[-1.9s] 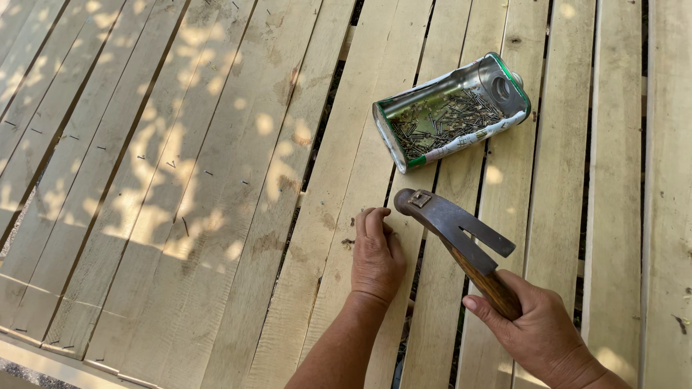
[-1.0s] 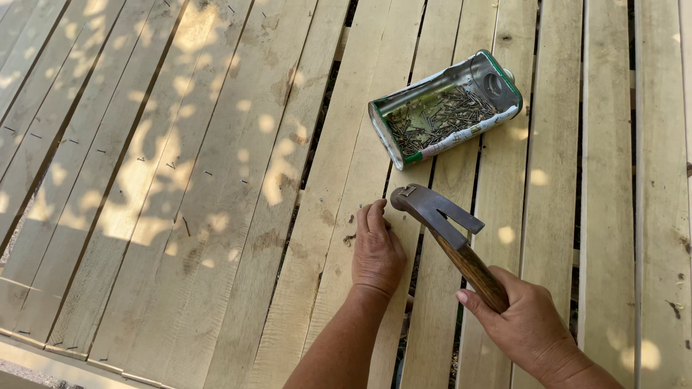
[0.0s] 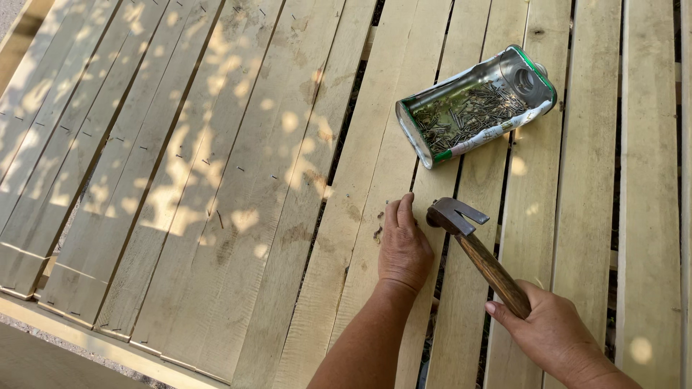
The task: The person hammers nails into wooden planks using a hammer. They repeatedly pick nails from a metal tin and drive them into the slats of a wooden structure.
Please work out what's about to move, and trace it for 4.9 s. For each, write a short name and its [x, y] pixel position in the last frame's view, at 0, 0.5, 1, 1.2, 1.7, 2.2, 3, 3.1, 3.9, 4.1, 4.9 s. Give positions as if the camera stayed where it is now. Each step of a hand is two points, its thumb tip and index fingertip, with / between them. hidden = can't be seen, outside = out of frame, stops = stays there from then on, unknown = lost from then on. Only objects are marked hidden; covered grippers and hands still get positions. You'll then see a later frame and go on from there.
claw hammer with wooden handle: [472, 246] [479, 242] [484, 234] [482, 237] [467, 239] [504, 232] [503, 232] [503, 231] [503, 221] [504, 219] [510, 223]
left hand: [413, 226]/[409, 193] [416, 228]/[411, 194] [413, 224]/[410, 193] [412, 226]/[410, 194] [395, 201]/[401, 177] [478, 144]/[482, 118] [457, 128]/[468, 115] [459, 129]/[470, 114] [448, 118]/[455, 106] [454, 115]/[458, 110] [469, 171]/[476, 159]
right hand: [488, 303]/[505, 306] [492, 302]/[509, 300] [486, 290]/[506, 298] [485, 293]/[504, 299] [490, 295]/[505, 295] [520, 282]/[537, 288] [517, 278]/[530, 282] [515, 278]/[531, 284] [517, 273]/[537, 285] [518, 273]/[540, 285] [523, 279]/[540, 274]

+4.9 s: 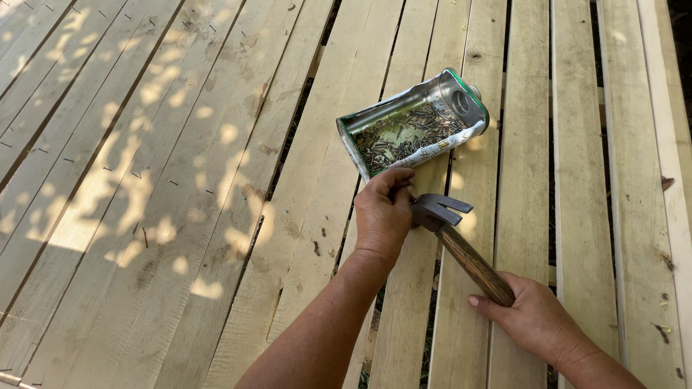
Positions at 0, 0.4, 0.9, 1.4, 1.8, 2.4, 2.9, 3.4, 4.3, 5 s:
claw hammer with wooden handle: [456, 243] [484, 252] [477, 256] [479, 269] [463, 271] [463, 255] [480, 256] [456, 273] stops
small metal nail: [402, 186] [404, 234] [413, 236] [416, 240] hidden hidden hidden hidden hidden hidden
left hand: [409, 188]/[416, 176] [412, 232]/[413, 229] [411, 237]/[414, 237] [410, 241]/[413, 240] [407, 242]/[409, 240] [395, 242]/[397, 227] stops
right hand: [469, 300]/[487, 296] [491, 309]/[512, 315] [488, 317]/[506, 315] [482, 329]/[497, 324] [475, 327]/[495, 324] [473, 317]/[495, 322] [470, 316]/[494, 322] [467, 320]/[487, 326] stops

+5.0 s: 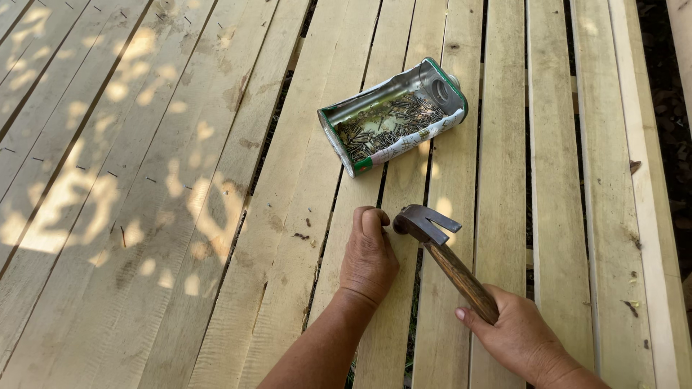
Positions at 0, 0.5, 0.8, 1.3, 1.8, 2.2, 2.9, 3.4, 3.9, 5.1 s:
claw hammer with wooden handle: [442, 256] [446, 226] [446, 225] [446, 227] [446, 227] [447, 227] [445, 226] [445, 225] [445, 226] [515, 255]
left hand: [379, 232]/[381, 218] [412, 135]/[413, 115] [413, 158]/[413, 144] [405, 145]/[396, 145] [417, 146]/[391, 154] [408, 164]/[396, 162] [383, 143]/[382, 138] [391, 135]/[382, 133] [386, 132]/[380, 125] [420, 216]/[426, 205]
right hand: [456, 309]/[472, 311] [464, 280]/[484, 288] [462, 280]/[484, 290] [462, 281]/[486, 293] [461, 280]/[484, 294] [461, 280]/[484, 293] [460, 280]/[485, 294] [460, 280]/[484, 293] [460, 281]/[484, 293] [515, 311]/[541, 326]

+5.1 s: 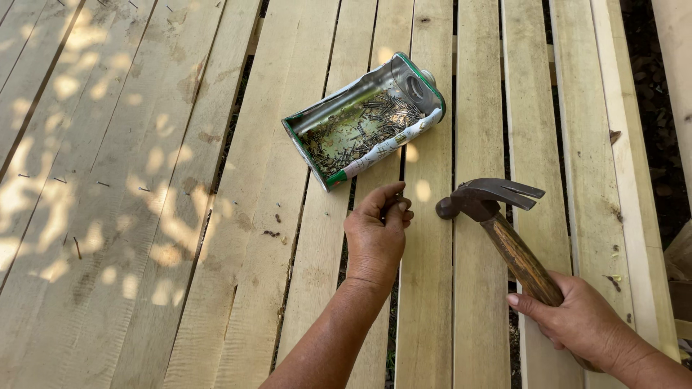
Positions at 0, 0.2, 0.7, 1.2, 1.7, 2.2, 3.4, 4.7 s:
claw hammer with wooden handle: [502, 234] [495, 237] [492, 238] [490, 239] [491, 241] [488, 247] [483, 268] [490, 251]
small metal nail: [394, 201] [414, 220] [423, 225] [425, 224] [429, 225] [431, 223] hidden [425, 220]
left hand: [401, 202]/[407, 189] [415, 218]/[419, 214] [418, 226]/[421, 225] [419, 224]/[421, 223] [426, 227]/[426, 225] [423, 229]/[425, 227] [422, 229]/[424, 228] [466, 288]/[456, 290]
right hand: [503, 292]/[530, 304] [503, 294]/[527, 305] [501, 297]/[523, 305] [501, 298]/[521, 305] [500, 297]/[516, 292] [495, 301]/[516, 301] [497, 324]/[511, 319] [496, 307]/[516, 312]

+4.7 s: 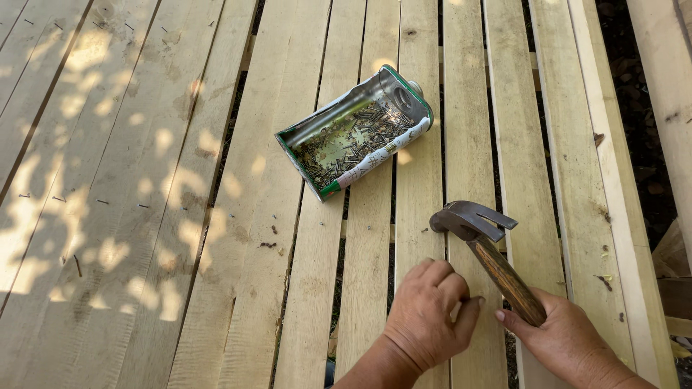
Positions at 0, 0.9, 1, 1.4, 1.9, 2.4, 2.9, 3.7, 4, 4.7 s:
claw hammer with wooden handle: [487, 255] [495, 253] [495, 254] [481, 254] [492, 242] [501, 256] [474, 254] [481, 259] [480, 246] [507, 238]
left hand: [464, 293]/[453, 295] [453, 294]/[470, 277] [451, 295]/[469, 278] [452, 293]/[469, 277] [451, 295]/[468, 278] [452, 294]/[466, 277] stops
right hand: [495, 311]/[515, 314] [499, 313]/[523, 319] [502, 315]/[525, 321] [498, 314]/[512, 308] [493, 303]/[511, 304] [491, 309]/[509, 308] [489, 305]/[506, 305] [497, 313]/[511, 304] [496, 306]/[517, 309] [515, 295]/[534, 299]

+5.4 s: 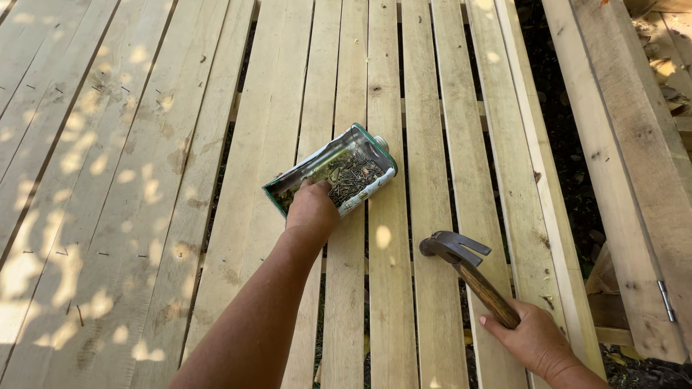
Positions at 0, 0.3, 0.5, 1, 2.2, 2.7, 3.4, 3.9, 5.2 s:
claw hammer with wooden handle: [468, 272] [468, 276] [468, 276] [462, 269] [477, 275] [477, 284] stops
left hand: [325, 203]/[330, 185] [329, 198]/[330, 184] [329, 199]/[335, 193] [311, 188]/[314, 178] [424, 261]/[428, 259] [426, 264]/[429, 260] [427, 265]/[430, 262] [428, 284]/[426, 274] [421, 289]/[427, 280]
right hand: [481, 319]/[494, 322] [481, 319]/[493, 319] [480, 319]/[491, 317] [476, 316]/[489, 321] [495, 327]/[505, 323] [494, 337]/[503, 329] [496, 337]/[506, 326] [499, 337]/[507, 321] [491, 337]/[497, 328]

